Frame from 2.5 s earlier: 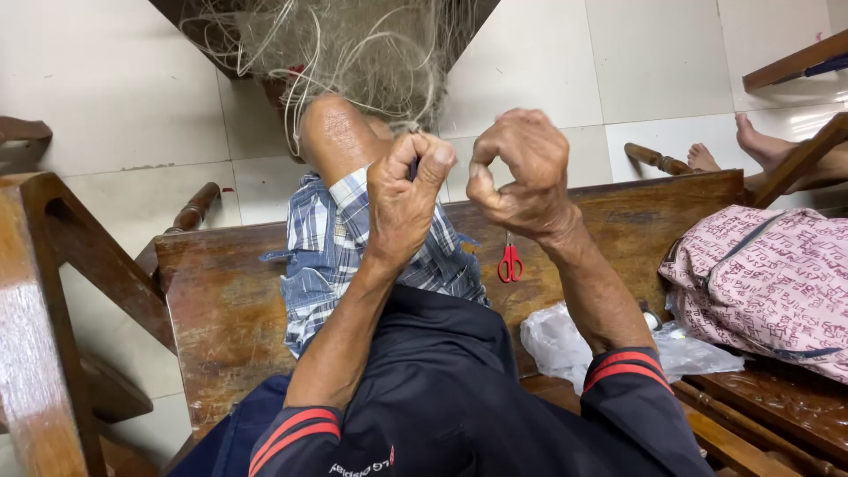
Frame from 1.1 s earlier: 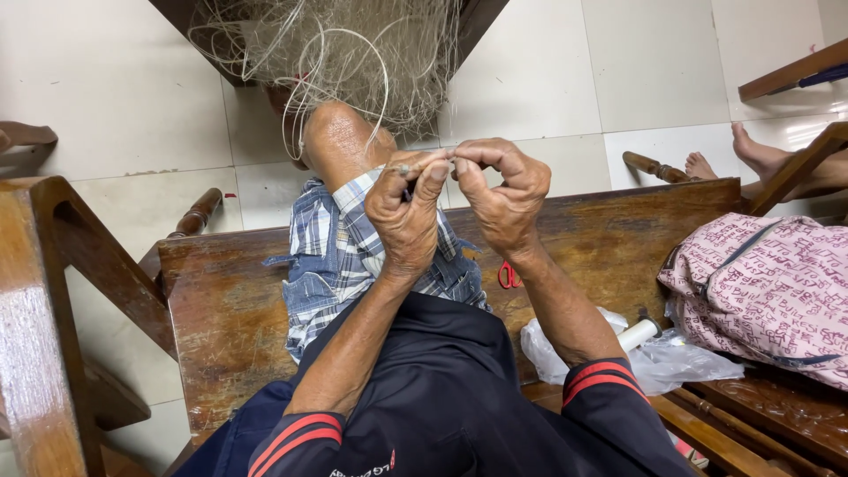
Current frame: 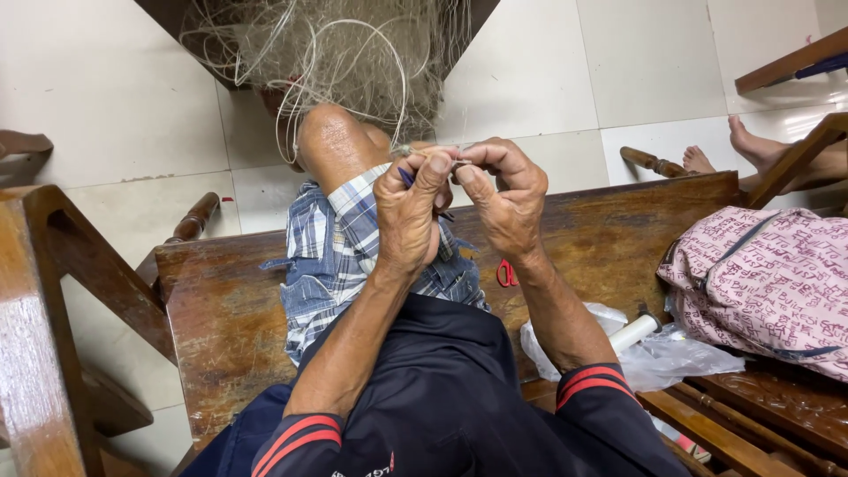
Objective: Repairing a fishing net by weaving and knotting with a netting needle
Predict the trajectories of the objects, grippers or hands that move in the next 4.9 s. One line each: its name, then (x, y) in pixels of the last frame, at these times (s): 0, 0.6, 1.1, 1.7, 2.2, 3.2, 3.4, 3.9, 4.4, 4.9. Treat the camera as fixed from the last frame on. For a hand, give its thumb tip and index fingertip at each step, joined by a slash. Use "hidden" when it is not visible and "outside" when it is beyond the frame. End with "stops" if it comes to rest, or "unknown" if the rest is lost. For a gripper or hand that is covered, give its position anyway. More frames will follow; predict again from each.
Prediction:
blue netting needle: (408, 180) (413, 179) (405, 170) (385, 172) (390, 183) (392, 187) (385, 187) (388, 183) (436, 208) (423, 178)
left hand: (444, 152)/(447, 160) (449, 158)/(451, 168) (440, 150)/(449, 154) (415, 141)/(427, 144) (424, 153)/(425, 162) (420, 156)/(429, 155) (409, 154)/(426, 156) (416, 152)/(426, 151) (455, 173)/(463, 182) (438, 150)/(452, 153)
right hand: (460, 166)/(462, 157) (470, 181)/(475, 176) (487, 166)/(487, 169) (477, 143)/(484, 154) (467, 165)/(481, 159) (460, 148)/(463, 156) (449, 154)/(451, 162) (473, 154)/(471, 154) (477, 175)/(479, 167) (510, 191)/(507, 195)

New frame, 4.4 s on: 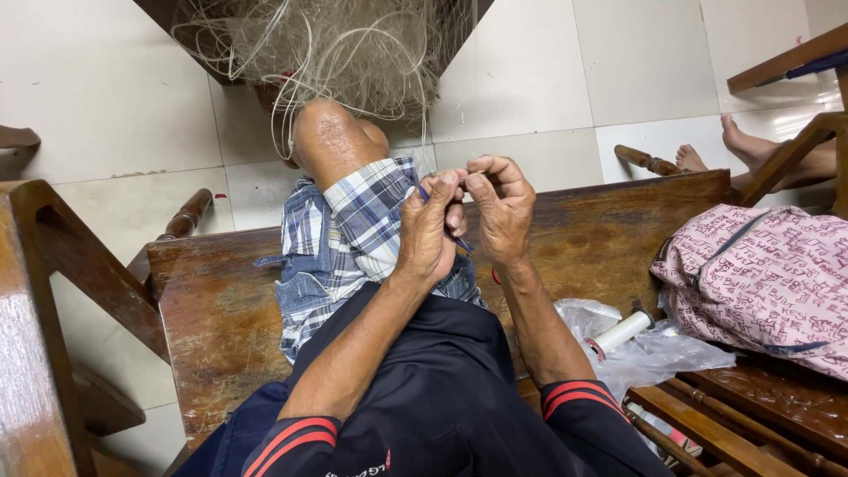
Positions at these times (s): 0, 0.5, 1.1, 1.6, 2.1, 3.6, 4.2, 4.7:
blue netting needle: (432, 205) (419, 175) (306, 210) (271, 246) (256, 249) (313, 178) (434, 192) (438, 194)
translucent nylon fishing net: (342, 53) (347, 52) (349, 60) (331, 67) (327, 69) (359, 53) stops
left hand: (451, 170)/(459, 179) (434, 147)/(448, 150) (317, 175)/(337, 172) (301, 222)/(307, 218) (241, 216)/(258, 223) (329, 146)/(347, 145) (474, 176)/(483, 156) (471, 176)/(477, 174)
right hand: (473, 172)/(475, 163) (506, 188)/(503, 191) (463, 176)/(459, 169) (399, 179)/(394, 163) (408, 181)/(407, 170) (472, 161)/(473, 160) (484, 171)/(484, 169) (483, 174)/(485, 174)

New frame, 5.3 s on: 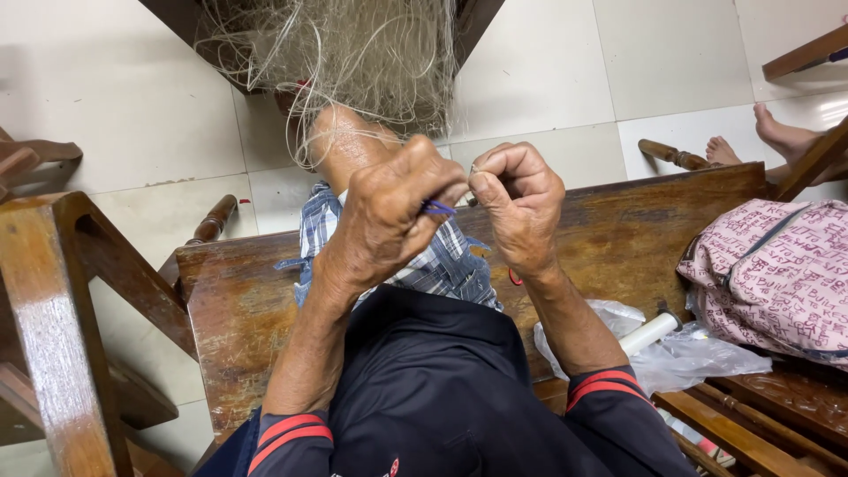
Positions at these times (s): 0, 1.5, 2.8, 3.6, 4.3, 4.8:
blue netting needle: (435, 208) (434, 166) (433, 175) (453, 184) (438, 183) (450, 171)
left hand: (461, 181)/(472, 186) (480, 162)/(476, 172) (478, 154)/(475, 162) (477, 166)/(474, 176) (477, 161)/(468, 173) (469, 148)/(469, 165)
right hand: (474, 172)/(484, 178) (483, 184)/(491, 185) (488, 182)/(505, 176) (479, 178)/(495, 189) (479, 176)/(501, 188) (469, 175)/(475, 176)

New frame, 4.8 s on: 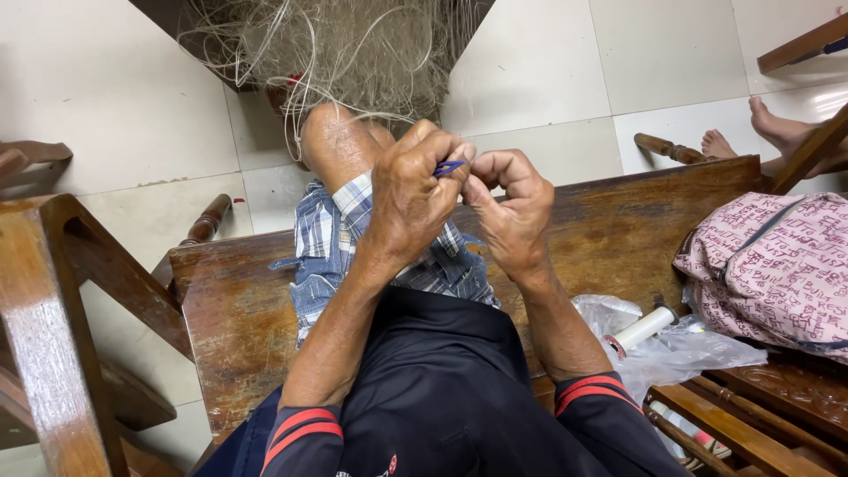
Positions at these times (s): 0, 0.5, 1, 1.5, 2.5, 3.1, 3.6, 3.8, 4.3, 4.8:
blue netting needle: (447, 168) (442, 181) (406, 163) (370, 214) (311, 221) (254, 238) (265, 237) (264, 237) (243, 245) (241, 249)
left hand: (465, 145)/(465, 162) (462, 149)/(462, 163) (433, 127)/(433, 145) (399, 186)/(414, 200) (318, 191)/(339, 197) (231, 200)/(260, 205) (227, 197)/(252, 199) (226, 197)/(251, 199) (206, 206)/(220, 209) (206, 208)/(220, 211)
right hand: (465, 172)/(472, 173) (470, 171)/(473, 179) (470, 174)/(472, 182) (481, 179)/(476, 177) (496, 182)/(499, 177) (481, 177)/(485, 173) (457, 198)/(466, 166) (455, 198)/(461, 171) (436, 191)/(438, 179) (465, 172)/(463, 167)

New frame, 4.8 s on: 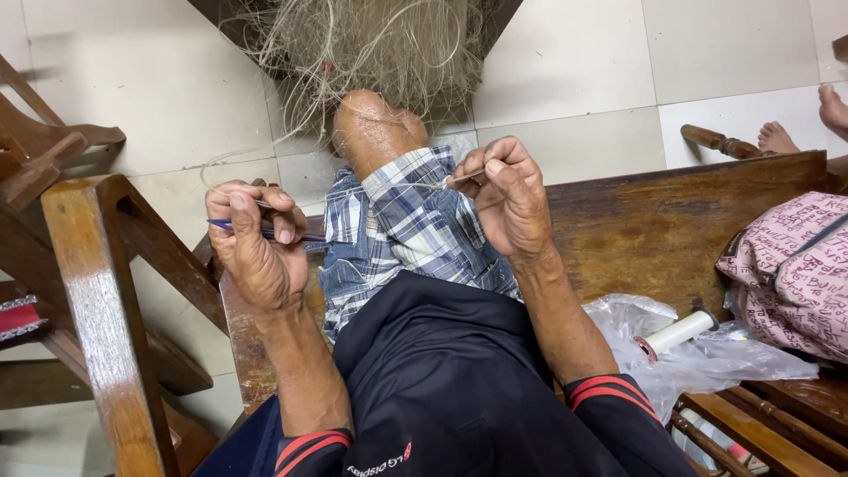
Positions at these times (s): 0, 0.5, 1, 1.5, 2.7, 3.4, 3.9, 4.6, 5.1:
blue netting needle: (266, 233) (271, 233) (282, 227) (347, 234) (436, 222) (446, 216) (457, 218) (461, 222) (460, 225)
left hand: (234, 194)/(248, 196) (235, 195)/(252, 197) (255, 188)/(266, 188) (363, 206)/(365, 199) (465, 193)/(467, 190) (471, 190)/(474, 186) stops
right hand: (489, 164)/(488, 158) (478, 183)/(477, 181) (474, 194)/(477, 179) (459, 204)/(472, 170) (481, 184)/(489, 156) (496, 178)/(497, 172) (489, 179)/(498, 172) (497, 177)/(497, 181) (503, 181)/(505, 184)

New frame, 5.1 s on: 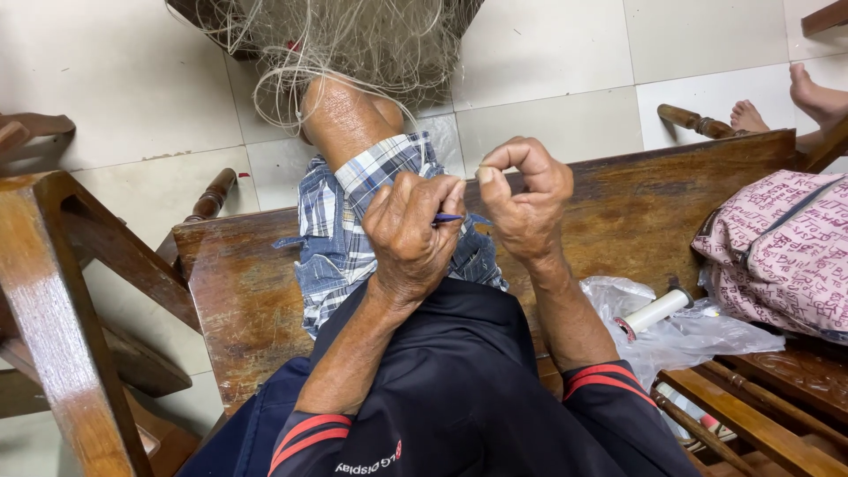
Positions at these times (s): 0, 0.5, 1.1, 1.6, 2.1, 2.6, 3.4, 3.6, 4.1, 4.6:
blue netting needle: (444, 219) (433, 219) (432, 220) (437, 220) (429, 216) (429, 218) (449, 214) (456, 209) (469, 216) (441, 234)
left hand: (459, 182)/(458, 183) (452, 183)/(453, 187) (453, 186)/(454, 190) (460, 188)/(464, 191) (456, 187)/(459, 188) (455, 187)/(458, 188) (474, 184)/(475, 188) (482, 182)/(483, 177) (491, 192)/(496, 184) (468, 207)/(472, 201)
right hand: (488, 169)/(489, 172) (490, 159)/(491, 164) (497, 156)/(496, 158) (480, 150)/(482, 159) (487, 154)/(485, 162) (492, 153)/(489, 162) (509, 159)/(499, 166) (518, 165)/(504, 156) (505, 173)/(498, 174) (487, 99)/(509, 46)

